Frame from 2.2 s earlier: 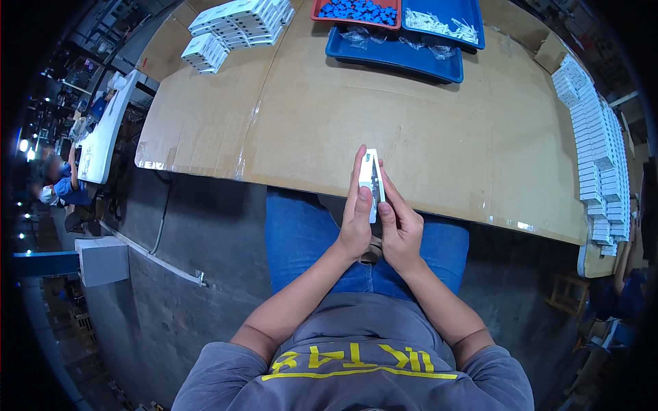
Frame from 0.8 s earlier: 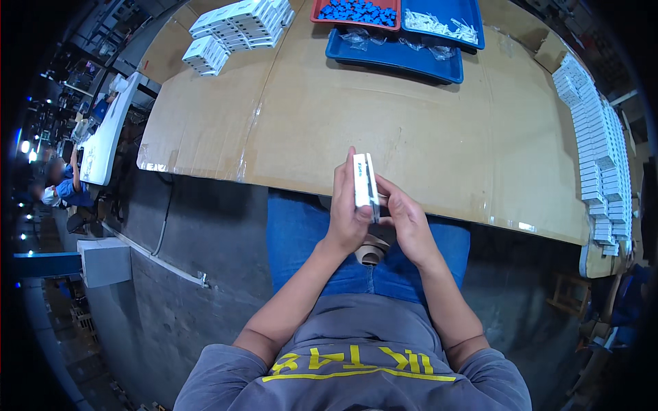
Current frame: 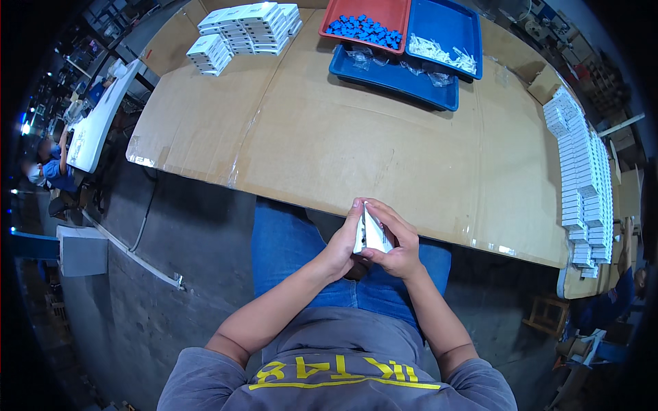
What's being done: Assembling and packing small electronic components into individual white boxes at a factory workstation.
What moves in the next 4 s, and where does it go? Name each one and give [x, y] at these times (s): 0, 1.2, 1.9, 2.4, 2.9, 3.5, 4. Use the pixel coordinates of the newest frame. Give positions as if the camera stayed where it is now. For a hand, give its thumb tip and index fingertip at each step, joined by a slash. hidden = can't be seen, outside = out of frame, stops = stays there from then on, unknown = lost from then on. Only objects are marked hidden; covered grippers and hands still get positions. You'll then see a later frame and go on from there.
white square housing with molded interior: [360, 232] [355, 137] stops
flat white square cover: [376, 234] [414, 158] stops
small clear plastic bag: hidden hidden [360, 58] [373, 87] [378, 181] [370, 186] [385, 198]
left hand: [355, 199]/[382, 210] [371, 179]/[364, 147] [357, 176]/[342, 174] [349, 160]/[343, 163] [363, 168]/[375, 168] [356, 177]/[371, 173] [370, 195]/[376, 193]
right hand: [358, 254]/[369, 204] [402, 177]/[412, 162] [346, 66]/[359, 67] [413, 88]/[388, 95] [405, 181]/[396, 176] [386, 186]/[377, 187] [401, 191]/[390, 196]

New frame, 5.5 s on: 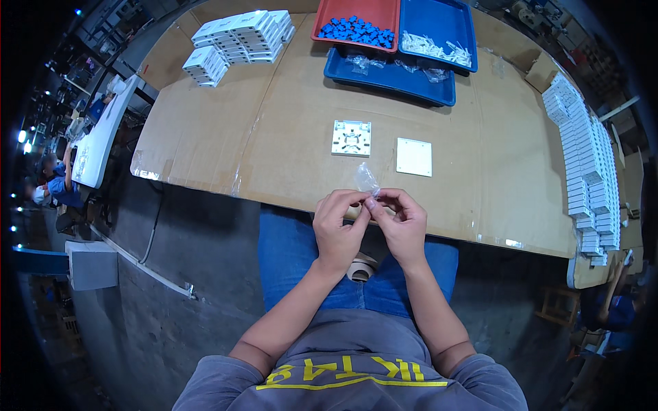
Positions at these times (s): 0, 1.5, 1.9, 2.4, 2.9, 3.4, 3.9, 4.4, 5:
small clear plastic bag: [367, 182] [364, 210] [358, 209] [360, 231] [368, 228] [361, 182] [366, 189] [369, 189] [371, 185]
left hand: [366, 204]/[364, 196] [376, 222]/[372, 190] [375, 219]/[371, 197] [368, 206]/[380, 223] [371, 205]/[386, 220] [352, 160]/[378, 168] [357, 167]/[384, 178] stops
right hand: [373, 201]/[373, 193] [377, 206]/[370, 203] [394, 195]/[387, 193] [376, 219]/[373, 226] [381, 217]/[372, 226] [452, 84]/[448, 82] [447, 52]/[438, 51] [447, 59]/[441, 58] [448, 61]/[450, 59]

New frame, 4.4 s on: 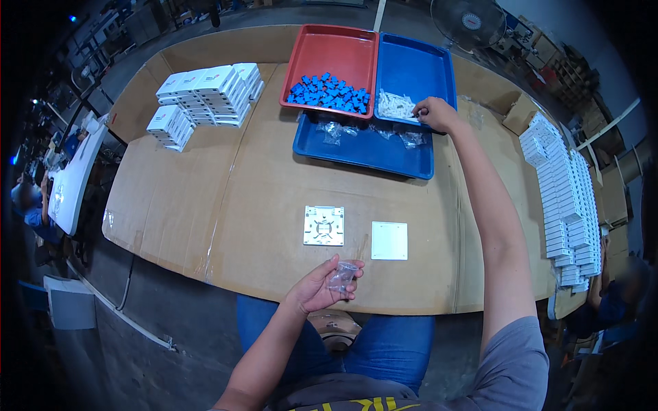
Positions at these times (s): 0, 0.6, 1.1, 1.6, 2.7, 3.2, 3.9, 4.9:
small clear plastic bag: [342, 276] [344, 272] [344, 272] [344, 278] [344, 273] [346, 271] [354, 252] [359, 255]
small white plastic wall anchor: hidden [424, 114] [420, 139] [352, 265] hidden hidden hidden hidden
left hand: [332, 255]/[361, 264] [333, 252]/[363, 261] [333, 248]/[364, 257] [337, 255]/[359, 266] [329, 246]/[364, 258] [340, 253]/[364, 251] [340, 258]/[355, 252] [351, 260]/[357, 256]
right hand: [423, 117]/[416, 115] [423, 118]/[425, 116] [425, 139]/[420, 136] [361, 266]/[358, 259] [348, 280]/[344, 275] [357, 278]/[354, 268] [359, 265]/[358, 253] [364, 267]/[361, 261]

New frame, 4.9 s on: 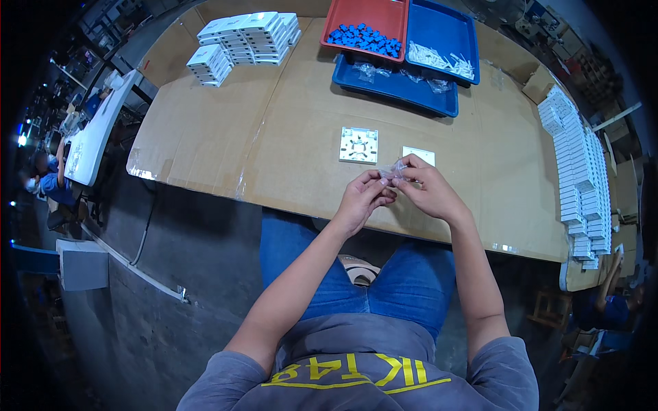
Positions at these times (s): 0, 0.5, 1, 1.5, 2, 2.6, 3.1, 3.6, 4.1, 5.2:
small clear plastic bag: [392, 174] [391, 177] [381, 203] [378, 194] [378, 189] [378, 190] [377, 184] [382, 190] stops
small white plastic wall anchor: hidden hidden hidden hidden [437, 60] [439, 44] [451, 89] [405, 178] [391, 185] hidden
left hand: [383, 179]/[389, 177] [383, 183]/[390, 176] [380, 183]/[396, 195] [375, 179]/[394, 185] [370, 170]/[394, 179] [370, 171]/[394, 180] [367, 164]/[393, 173] [376, 169]/[398, 181] [382, 172]/[399, 186] [380, 174]/[397, 183]
right hand: [397, 182]/[393, 179] [403, 177]/[397, 177] [390, 204]/[388, 211] [403, 160]/[395, 160] [437, 62]/[435, 58] [440, 45]/[440, 47] [455, 93]/[450, 92] [411, 176]/[410, 171] [399, 186]/[395, 181] [387, 178]/[381, 185]

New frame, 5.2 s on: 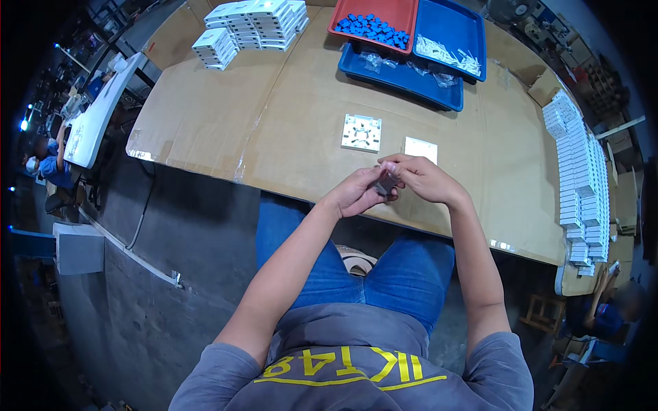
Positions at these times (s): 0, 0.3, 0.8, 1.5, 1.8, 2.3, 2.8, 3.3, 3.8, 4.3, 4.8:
small white plastic wall anchor: hidden hidden hidden hidden [453, 67] [470, 65] [467, 51] [401, 169] [392, 174] hidden hidden
right hand: [388, 167]/[381, 174] [387, 167]/[379, 174] [393, 158]/[385, 166] [460, 67]/[457, 64] [454, 69]/[455, 66] [457, 61]/[461, 63] [482, 55]/[476, 54] [409, 164]/[407, 159] [398, 176]/[393, 173] [384, 174]/[382, 180] [384, 168]/[385, 181]

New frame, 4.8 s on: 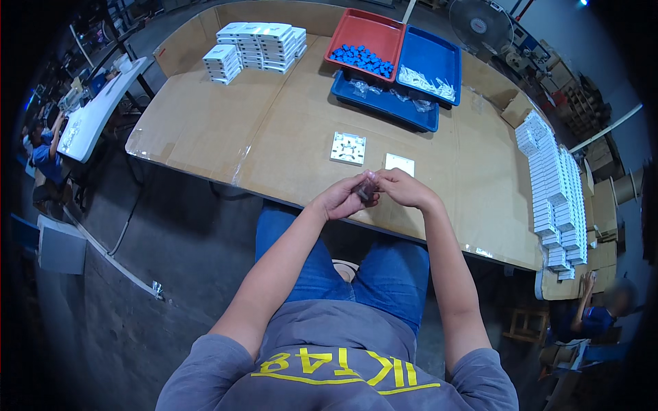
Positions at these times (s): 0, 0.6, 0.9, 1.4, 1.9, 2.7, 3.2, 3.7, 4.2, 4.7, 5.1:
small white plastic wall anchor: hidden hidden hidden [451, 99] [456, 79] [394, 170] [375, 183] hidden hidden hidden hidden
right hand: [368, 176]/[369, 190] [384, 158]/[380, 170] [438, 115]/[435, 115] [451, 102]/[450, 99] [452, 85]/[454, 85] [397, 171]/[396, 167] [381, 181]/[377, 178] [374, 178]/[366, 184] [423, 112]/[421, 109] [431, 78]/[430, 79] [425, 78]/[425, 77]

